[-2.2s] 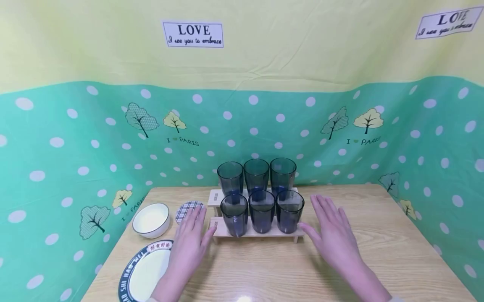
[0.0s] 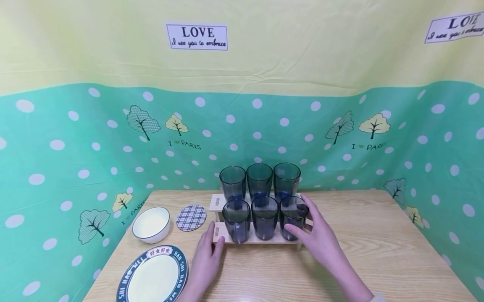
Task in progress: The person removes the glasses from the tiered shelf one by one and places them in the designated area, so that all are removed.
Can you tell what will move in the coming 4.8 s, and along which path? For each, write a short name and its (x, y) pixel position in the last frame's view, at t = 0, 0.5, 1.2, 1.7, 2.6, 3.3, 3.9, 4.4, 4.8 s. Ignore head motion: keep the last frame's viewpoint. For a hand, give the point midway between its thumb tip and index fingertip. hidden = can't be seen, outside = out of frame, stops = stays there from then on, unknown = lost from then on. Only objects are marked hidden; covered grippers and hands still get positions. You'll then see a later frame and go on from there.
smoky gray drinking glass: (293, 218) (294, 219) (301, 219) (309, 216) (327, 208) (328, 207) (326, 211) stops
right hand: (292, 209) (292, 210) (299, 210) (308, 206) (328, 198) (332, 200) (329, 203) stops

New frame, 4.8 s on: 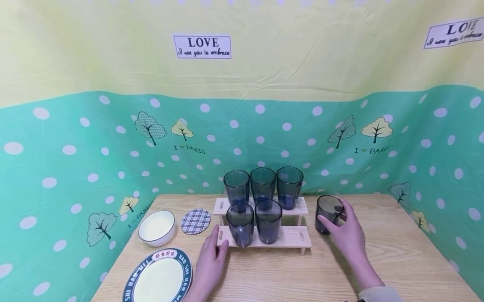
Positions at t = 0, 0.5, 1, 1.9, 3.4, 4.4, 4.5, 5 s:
right hand: (330, 208) (328, 206) (329, 205) (323, 195) (270, 225) (269, 227) (270, 227) (273, 231)

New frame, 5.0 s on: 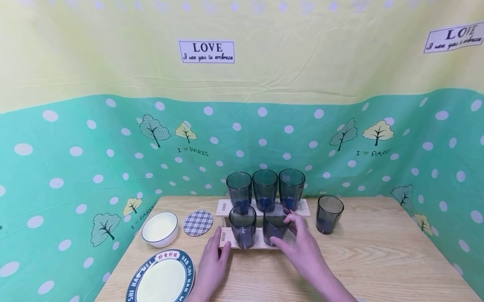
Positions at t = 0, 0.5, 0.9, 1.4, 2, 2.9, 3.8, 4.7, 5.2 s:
smoky gray drinking glass: (275, 224) (278, 225) (279, 225) (281, 226) (286, 228) (320, 231) (360, 223) (358, 215) (354, 215)
right hand: (275, 232) (278, 232) (280, 232) (282, 233) (285, 228) (323, 225) (366, 214) (363, 206) (358, 208)

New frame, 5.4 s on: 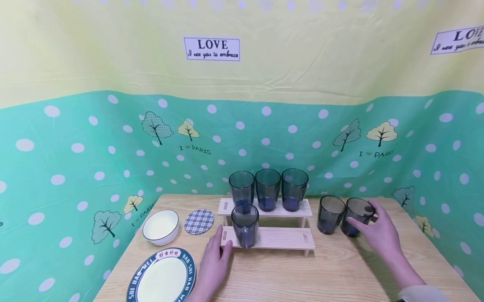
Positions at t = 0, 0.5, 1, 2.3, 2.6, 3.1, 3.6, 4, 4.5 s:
right hand: (359, 209) (360, 209) (366, 206) (296, 210) (275, 215) (255, 218) (247, 218) (244, 220) (243, 220)

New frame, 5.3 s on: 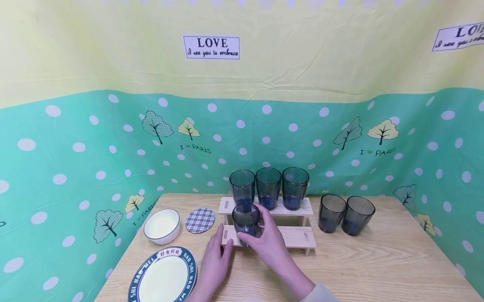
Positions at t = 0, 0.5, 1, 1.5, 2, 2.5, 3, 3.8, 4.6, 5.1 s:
smoky gray drinking glass: (247, 225) (247, 228) (260, 233) (284, 236) (315, 237) (347, 235) (377, 233) (390, 223) (384, 220) (381, 219)
right hand: (243, 220) (245, 223) (257, 229) (282, 230) (317, 232) (352, 229) (384, 226) (403, 215) (394, 214) (391, 213)

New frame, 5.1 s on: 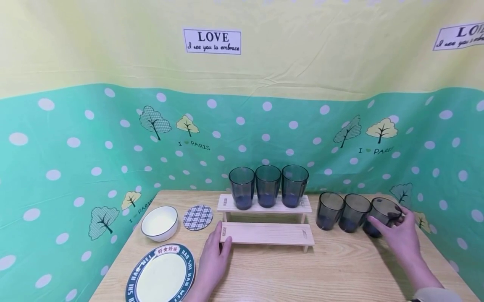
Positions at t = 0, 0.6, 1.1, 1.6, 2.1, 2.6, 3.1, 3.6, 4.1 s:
right hand: (388, 211) (394, 208) (384, 197) (355, 188) (328, 184) (308, 179) (298, 176) stops

